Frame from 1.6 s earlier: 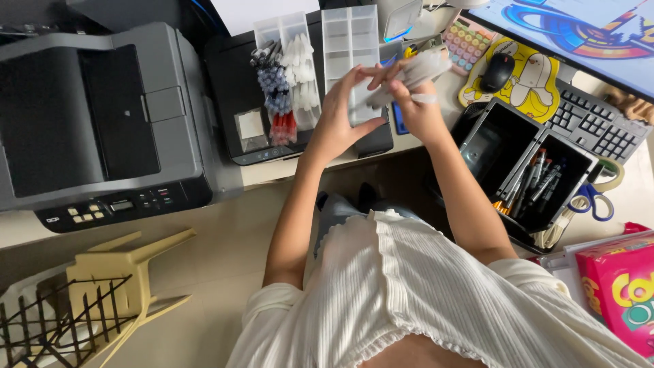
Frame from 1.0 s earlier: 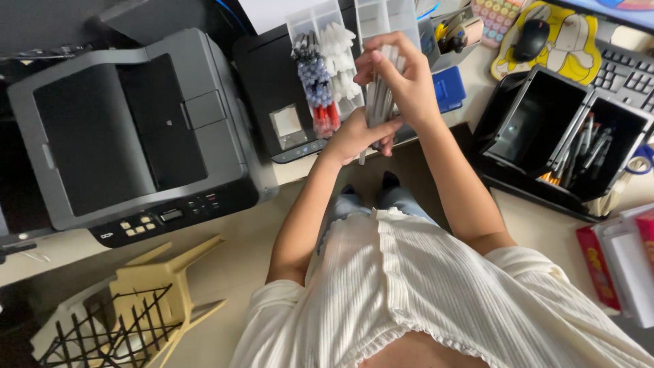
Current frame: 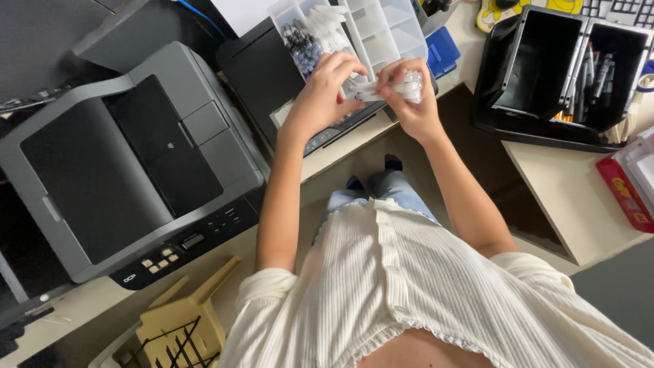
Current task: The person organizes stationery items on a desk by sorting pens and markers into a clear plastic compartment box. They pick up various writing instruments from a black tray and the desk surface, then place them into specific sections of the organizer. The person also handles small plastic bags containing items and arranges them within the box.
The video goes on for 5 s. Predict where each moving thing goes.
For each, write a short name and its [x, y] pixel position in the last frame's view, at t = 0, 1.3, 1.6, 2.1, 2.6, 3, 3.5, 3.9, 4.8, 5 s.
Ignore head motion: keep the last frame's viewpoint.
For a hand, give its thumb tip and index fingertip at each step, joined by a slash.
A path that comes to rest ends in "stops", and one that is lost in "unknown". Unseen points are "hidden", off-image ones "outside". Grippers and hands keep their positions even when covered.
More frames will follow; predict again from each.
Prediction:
bundle of white pens: [388, 89] [365, 83] [360, 85] [347, 81] [355, 94] [358, 97] [355, 103] stops
clear compartment organizer: [386, 29] [386, 29] [386, 29] [386, 29] [386, 29] [386, 29] [386, 29] [386, 29] [386, 29] outside
left hand: [364, 110]/[368, 77] [374, 108]/[362, 64] [366, 100]/[358, 58] [337, 94]/[333, 69] [373, 109]/[356, 66] [375, 112]/[366, 78] [368, 122]/[366, 95] [365, 124]/[358, 99] [411, 93]/[407, 67] [414, 89]/[403, 58]
right hand: [381, 89]/[399, 78] [350, 100]/[367, 59] [366, 109]/[361, 66] [344, 115]/[347, 76] [362, 88]/[362, 51] [401, 81]/[392, 69] [373, 104]/[376, 95] [376, 109]/[370, 93] [416, 78]/[416, 49] [415, 68]/[409, 45]

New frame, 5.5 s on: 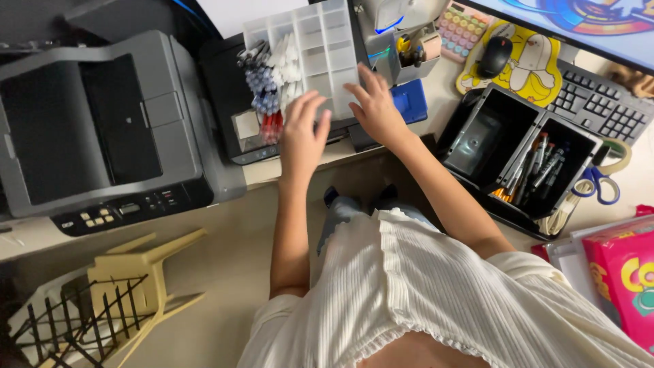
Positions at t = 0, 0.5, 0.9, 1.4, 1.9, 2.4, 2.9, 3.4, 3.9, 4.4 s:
clear compartment organizer with ballpoint pens: [274, 74] [289, 76] [285, 76] [286, 74] [281, 67] stops
clear compartment organizer: [328, 61] [343, 62] [337, 61] [342, 58] [327, 52] stops
pair of blue-tipped markers: hidden hidden hidden hidden hidden hidden [610, 127] [612, 130] [597, 130] [643, 136]
left hand: [328, 114]/[321, 99] [283, 107]/[266, 95] [272, 110]/[256, 98] [275, 107]/[243, 79] [421, 114]/[423, 87] [575, 148]/[576, 134] [598, 143]/[571, 137] [593, 135]/[590, 145] [590, 133]/[587, 144] [610, 147]/[598, 141]
right hand: [352, 106]/[344, 83] [310, 107]/[302, 84] [298, 105]/[286, 86] [301, 102]/[293, 77] [416, 118]/[422, 84] [579, 145]/[596, 131] [582, 150]/[605, 143] [591, 147]/[604, 142] [585, 150]/[600, 140] [614, 147]/[639, 135]

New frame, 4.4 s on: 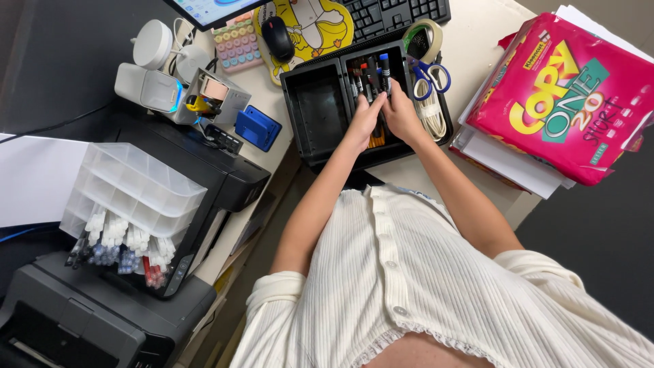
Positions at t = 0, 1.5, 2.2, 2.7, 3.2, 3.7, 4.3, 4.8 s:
pair of blue-tipped markers: [386, 77] [165, 198] [23, 282] [39, 270] outside stops
pair of red-tipped markers: [365, 84] [168, 195] [72, 305] [68, 304] [72, 294] [57, 293] [66, 276] [84, 254]
bunch of black markers: [374, 80] [162, 194] [66, 301] [59, 305] [67, 286] [41, 284] [51, 273] [39, 268]
left hand: [382, 93]/[377, 87] [183, 176]/[182, 166] [58, 289]/[46, 278] [55, 291]/[46, 276] [65, 279]/[52, 260] [60, 281]/[34, 257] [74, 263]/[75, 256] [76, 252]/[81, 234]
right hand: [381, 96]/[387, 73] [208, 199]/[213, 187] [80, 244]/[54, 238] [91, 248]/[49, 241] [79, 272]/[60, 266] [103, 271]/[86, 256] [102, 270]/[90, 256] [104, 267]/[83, 247]

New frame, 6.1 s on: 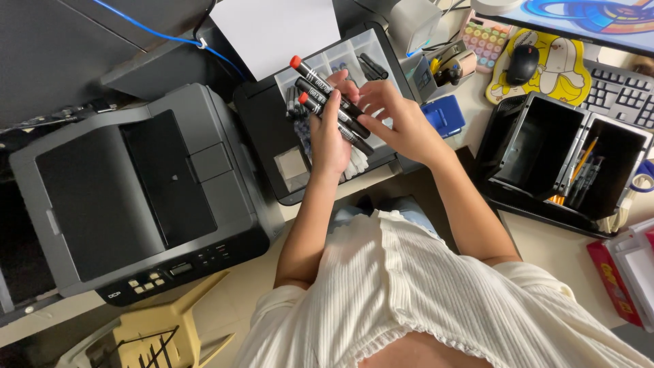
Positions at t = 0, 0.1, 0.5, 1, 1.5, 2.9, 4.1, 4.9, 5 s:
pair of blue-tipped markers: [340, 70] [340, 70] [340, 70] [340, 70] [340, 70] [340, 70] [340, 70] [360, 62] [357, 67]
pair of red-tipped markers: [332, 105] [332, 106] [303, 107] [324, 110] [332, 117] [393, 112] [357, 116] [349, 94] [349, 94]
left hand: [337, 92]/[343, 77] [339, 93]/[345, 80] [300, 88]/[303, 94] [317, 87]/[328, 102] [324, 90]/[333, 113] [351, 106]/[358, 92] [359, 116]/[368, 100] [327, 101]/[327, 93] [328, 96]/[323, 77]
right hand: [359, 122]/[361, 92] [362, 123]/[365, 90] [375, 114]/[374, 102] [385, 72]/[378, 59] [381, 72]/[377, 58] [414, 113]/[418, 107] [379, 109]/[378, 101] [381, 78]/[377, 57] [393, 76]/[395, 56]

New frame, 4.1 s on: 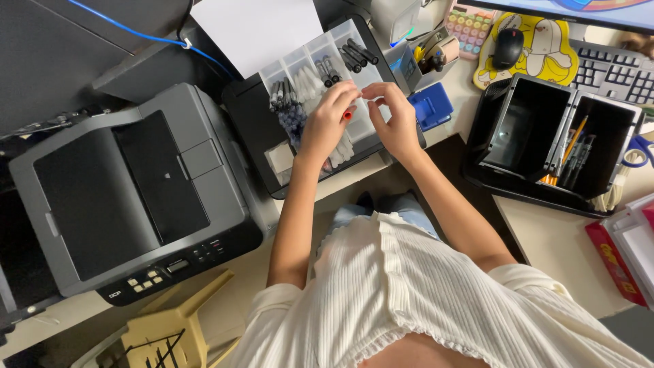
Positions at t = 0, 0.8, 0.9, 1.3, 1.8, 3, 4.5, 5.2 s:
pair of blue-tipped markers: [328, 71] [345, 56] [343, 61] [309, 66] [322, 76] stops
pair of red-tipped markers: [347, 110] [336, 95] stops
bunch of black markers: [358, 55] [358, 55] [358, 55] [358, 55] [350, 59] [365, 60] [367, 76] [347, 87]
left hand: [350, 110]/[358, 94] [316, 97]/[317, 89] [317, 92]/[311, 73] [316, 57]/[319, 57] [335, 78]/[333, 65] [380, 57]/[381, 50] [379, 89]/[368, 63] [475, 117]/[480, 96]
right hand: [370, 103]/[368, 94] [368, 71]/[364, 50] [381, 68]/[382, 47] [378, 76]/[378, 49] [349, 75]/[345, 59] [395, 70]/[397, 51] [377, 95]/[371, 61] [477, 122]/[484, 103]

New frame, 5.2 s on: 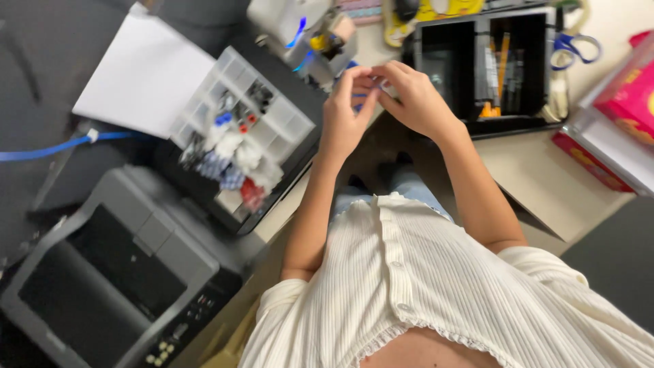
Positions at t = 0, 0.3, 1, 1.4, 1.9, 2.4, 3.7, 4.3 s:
bunch of black and red markers: [501, 77] [501, 77] [493, 62] [512, 60] [567, 56] [567, 57] [571, 59] [476, 68]
single blue-tipped marker: hidden hidden hidden hidden hidden hidden [499, 75] [428, 92]
left hand: [373, 90]/[367, 70] [479, 100]/[479, 87] [496, 76]/[473, 75] [482, 75]/[491, 83] [496, 79]/[493, 80] [486, 75]/[485, 68] [519, 55]/[513, 48] [455, 67]/[441, 52]
right hand: [377, 94]/[373, 74] [491, 85]/[492, 77] [480, 87]/[484, 85] [491, 83]/[504, 82] [535, 88]/[548, 76] [534, 88]/[542, 78] [536, 89]/[542, 79] [464, 96]/[471, 57]

